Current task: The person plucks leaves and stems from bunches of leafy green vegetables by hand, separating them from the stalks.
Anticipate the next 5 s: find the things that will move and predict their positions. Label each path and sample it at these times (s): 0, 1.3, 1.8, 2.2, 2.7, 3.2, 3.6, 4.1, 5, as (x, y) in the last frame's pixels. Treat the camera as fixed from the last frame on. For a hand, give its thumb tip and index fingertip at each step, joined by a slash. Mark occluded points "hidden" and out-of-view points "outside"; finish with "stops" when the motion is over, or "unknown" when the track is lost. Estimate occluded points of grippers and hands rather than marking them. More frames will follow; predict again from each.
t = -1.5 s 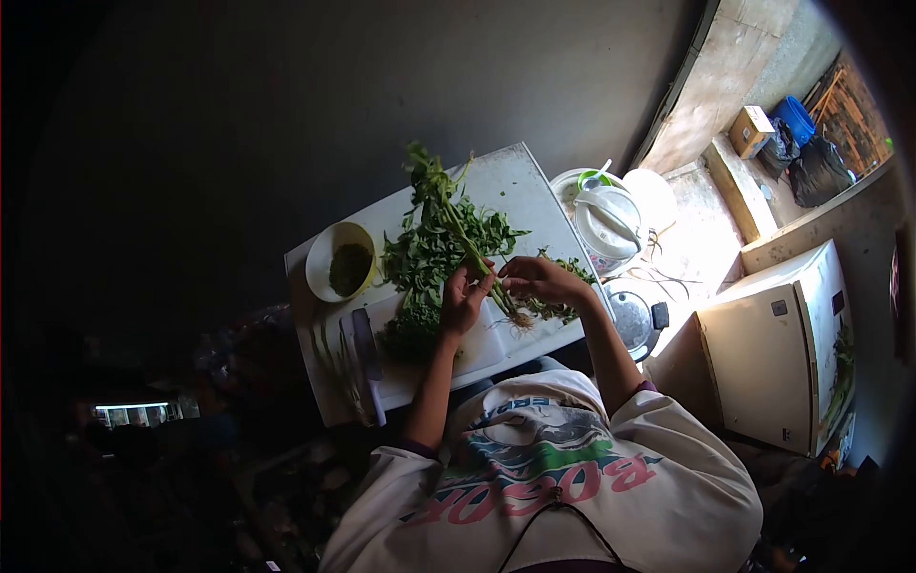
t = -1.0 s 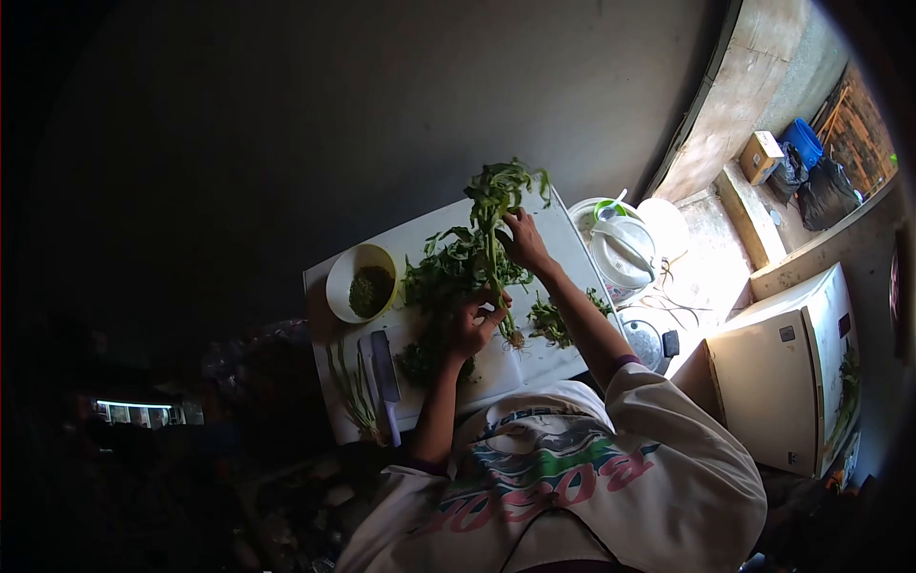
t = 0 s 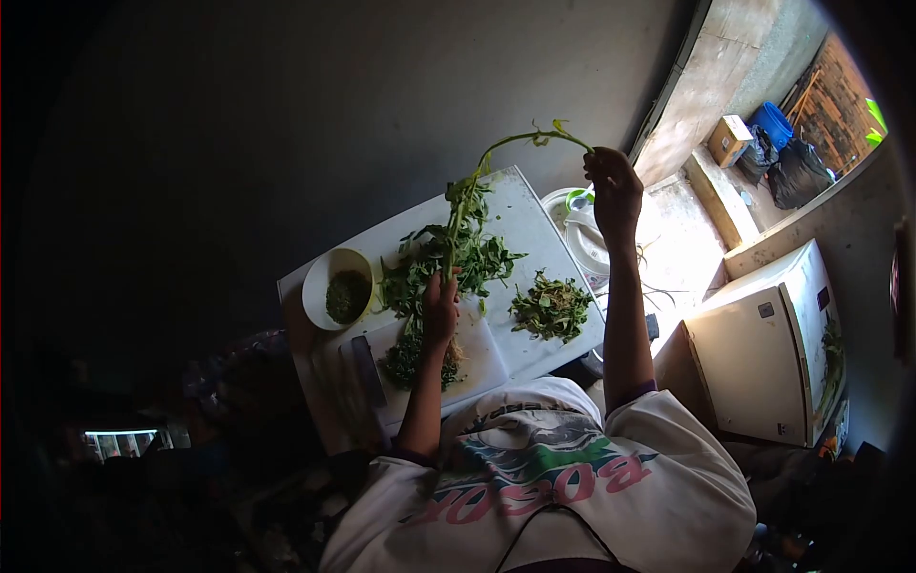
bunch of water spinach with roots: (457, 244) (448, 250) (453, 269) stops
water spinach stalk: (537, 135) (607, 127) (571, 194) (524, 245) (451, 271) (467, 281) (525, 291) (533, 273) (547, 261)
left hand: (450, 277)/(457, 271) (449, 272)/(455, 269) (462, 280)/(463, 281) (474, 281)/(466, 274) (467, 283)/(467, 272) (480, 302)/(476, 283) (529, 308)/(522, 296) (540, 293)/(530, 281) (549, 284)/(538, 279)
right hand: (589, 159)/(591, 153) (612, 182)/(609, 177) (579, 239)/(578, 235) (541, 272)/(531, 268) (505, 308)/(489, 291) (514, 311)/(510, 308) (537, 306)/(530, 293) (571, 300)/(573, 271) (554, 274)/(559, 269)

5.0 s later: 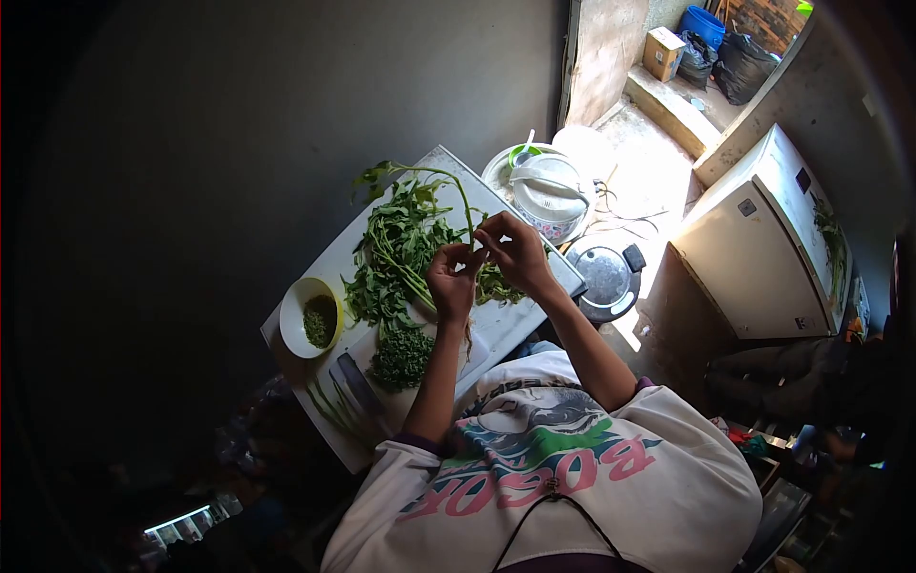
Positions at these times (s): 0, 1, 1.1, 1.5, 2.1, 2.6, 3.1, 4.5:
water spinach stalk: (471, 229) (460, 226) (459, 226) (446, 225) (453, 232) (447, 228) (449, 221) (436, 226)
left hand: (482, 251)/(471, 249) (456, 255)/(459, 257) (454, 255)/(456, 250) (447, 236)/(447, 236) (456, 234)/(456, 235) (440, 229)/(449, 229) (452, 222)/(451, 229) (438, 233)/(440, 225)
right hand: (480, 239)/(483, 233) (465, 221)/(461, 225) (463, 225)/(462, 230) (465, 249)/(464, 250) (466, 237)/(472, 240) (463, 209)/(452, 211) (462, 209)/(456, 210) (504, 260)/(499, 249)

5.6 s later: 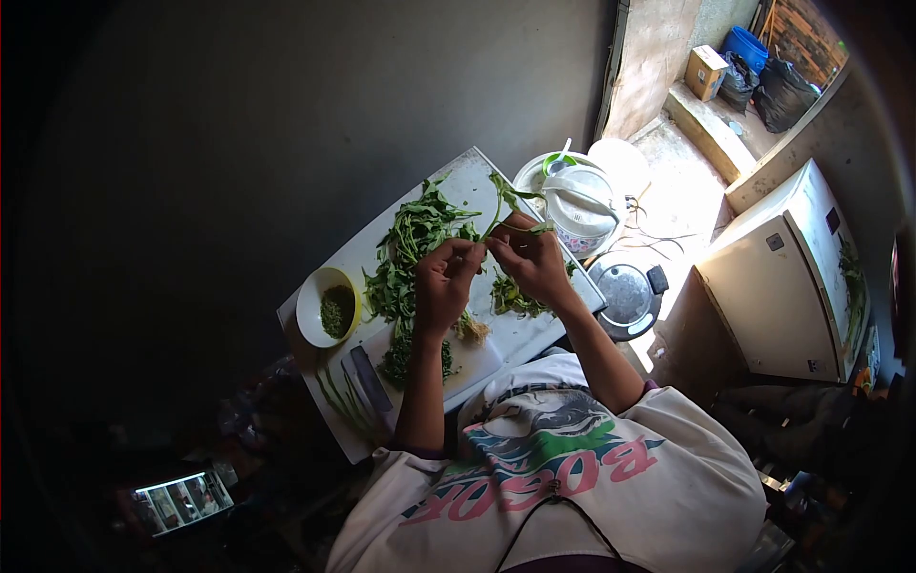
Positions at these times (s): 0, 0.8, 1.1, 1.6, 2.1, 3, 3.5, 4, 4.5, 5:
bunch of water spinach with roots: (415, 258) (415, 258) (415, 258) (415, 258) (415, 258) (415, 258) (415, 258) (421, 282) (404, 275) (395, 277)
water spinach stalk: (479, 242) (478, 251) (457, 270) (366, 329) (349, 395) (355, 418) (337, 401) (337, 401) hidden hidden
left hand: (478, 247)/(481, 254) (481, 256)/(476, 255) (467, 269)/(460, 270) (376, 310)/(377, 310) (315, 319)/(334, 310) (352, 426)/(345, 423) (358, 382)/(350, 379) (434, 312)/(429, 310) (421, 296)/(429, 290) (426, 292)/(431, 289)
right hand: (491, 246)/(494, 242) (499, 252)/(494, 239) (477, 269)/(475, 261) (407, 253)/(409, 246) (359, 337)/(358, 332) (344, 405)/(346, 404) (454, 292)/(457, 277) (441, 303)/(446, 291) (422, 283)/(425, 276) (424, 266)/(427, 259)

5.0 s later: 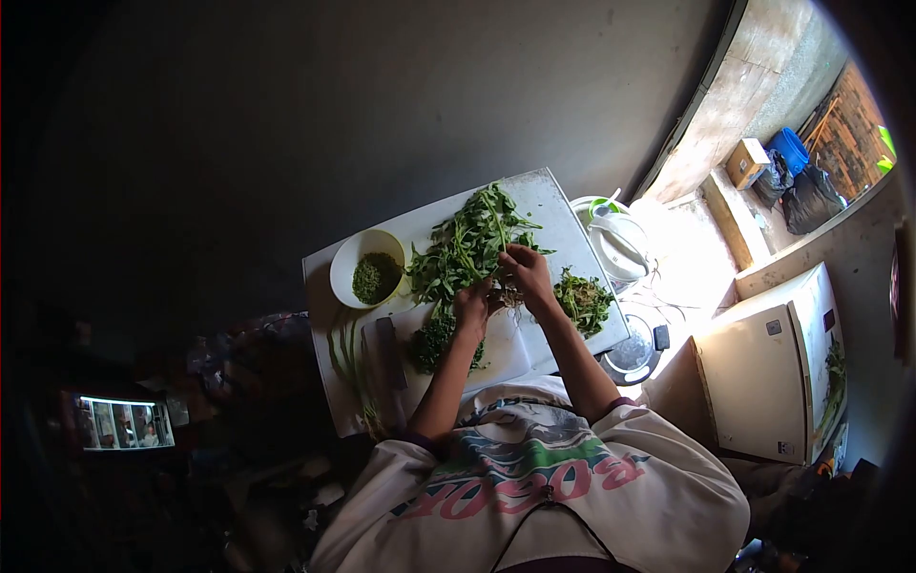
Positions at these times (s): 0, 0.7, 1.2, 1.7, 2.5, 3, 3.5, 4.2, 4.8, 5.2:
bunch of water spinach with roots: (484, 252) (475, 263) (478, 266) (504, 260) stops
water spinach stalk: (502, 241) (508, 246) (527, 220) (518, 186) (567, 234) (512, 215) (529, 224) (555, 238) (537, 230) (509, 209)
left hand: (489, 279)/(492, 279) (488, 289)/(491, 291) (506, 292)/(504, 300) (510, 247)/(513, 229) (525, 262)/(527, 257) (500, 242)/(508, 246) (517, 256)/(520, 253) (538, 263)/(534, 249) (534, 246)/(540, 241) (501, 226)/(514, 226)
right hand: (500, 253)/(501, 249) (507, 266)/(508, 263) (534, 238)/(527, 235) (532, 265)/(515, 266) (537, 253)/(535, 254) (534, 261)/(534, 257) (532, 251)/(535, 250) (560, 260)/(561, 248) (546, 254)/(554, 253) (564, 274)/(565, 264)

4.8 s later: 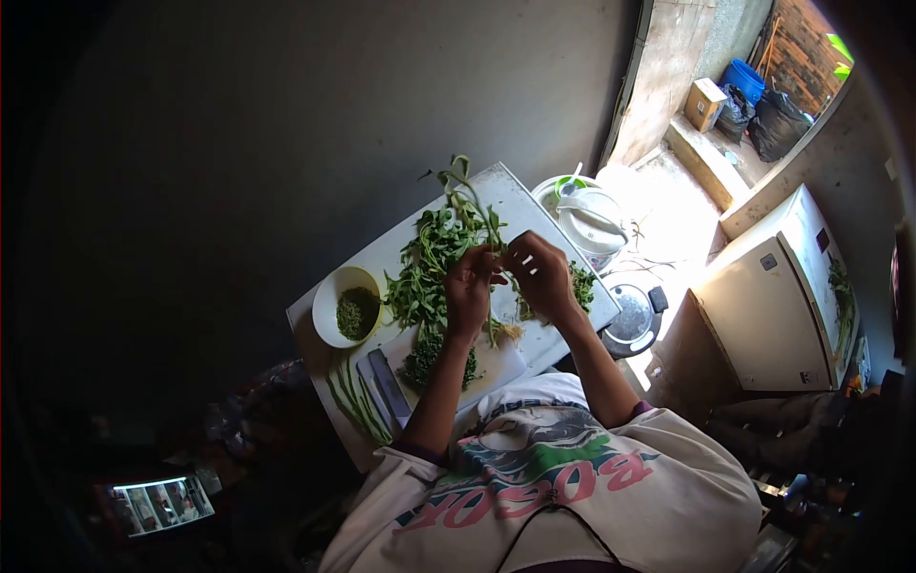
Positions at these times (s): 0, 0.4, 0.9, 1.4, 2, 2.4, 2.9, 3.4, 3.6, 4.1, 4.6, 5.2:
water spinach stalk: (490, 236) (457, 223) (481, 238) (492, 245) (447, 279) (457, 288) (467, 274) (462, 264) (469, 262) (455, 273) (440, 296) (430, 315)
left hand: (490, 254)/(496, 246) (452, 242)/(465, 238) (473, 247)/(486, 251) (488, 250)/(495, 248) (452, 264)/(454, 274) (462, 278)/(464, 286) (464, 255)/(472, 262) (468, 257)/(475, 264) (479, 260)/(484, 264) (472, 260)/(470, 256) (467, 282)/(464, 279) (418, 257)/(426, 250)
right hand: (503, 260)/(512, 256) (531, 271)/(530, 260) (504, 258)/(517, 244) (511, 241)/(507, 238) (498, 293)/(504, 294) (505, 301)/(515, 300) (554, 281)/(565, 276) (524, 250)/(524, 239) (499, 258)/(494, 246) (483, 255)/(480, 259) (489, 217)/(487, 220) (454, 236)/(454, 236)

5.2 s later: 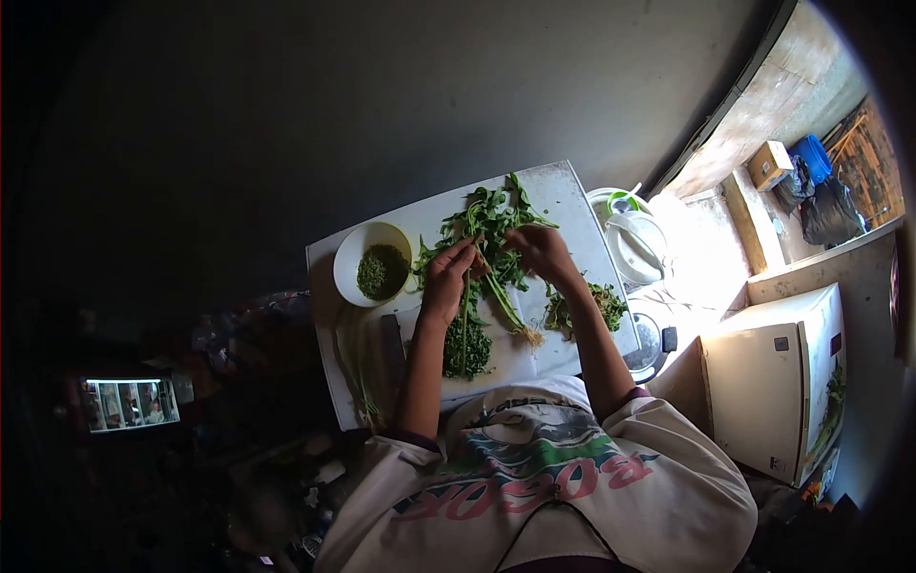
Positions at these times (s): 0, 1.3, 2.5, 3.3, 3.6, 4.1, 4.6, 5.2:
bunch of water spinach with roots: (492, 282) (492, 282) (486, 261) hidden hidden hidden hidden hidden
water spinach stalk: (467, 308) (362, 379) (364, 366) stops
water spinach stalk: hidden hidden hidden (404, 270) (411, 262) (432, 239) (500, 222) (531, 237)
water spinach stalk: hidden hidden hidden (579, 255) (579, 234) (522, 261) (510, 262) (510, 262)
left hand: (470, 244)/(481, 239) (359, 378)/(347, 371) (481, 309)/(488, 307) (463, 310)/(468, 308) (447, 305)/(456, 301) (455, 305)/(468, 297) (493, 293)/(508, 295) (518, 290)/(530, 293)
right hand: (512, 232)/(511, 230) (364, 377)/(363, 369) (489, 311)/(494, 307) (563, 259)/(558, 257) (569, 258)/(568, 248) (525, 288)/(529, 278) (528, 281)/(529, 275) (545, 302)/(542, 301)

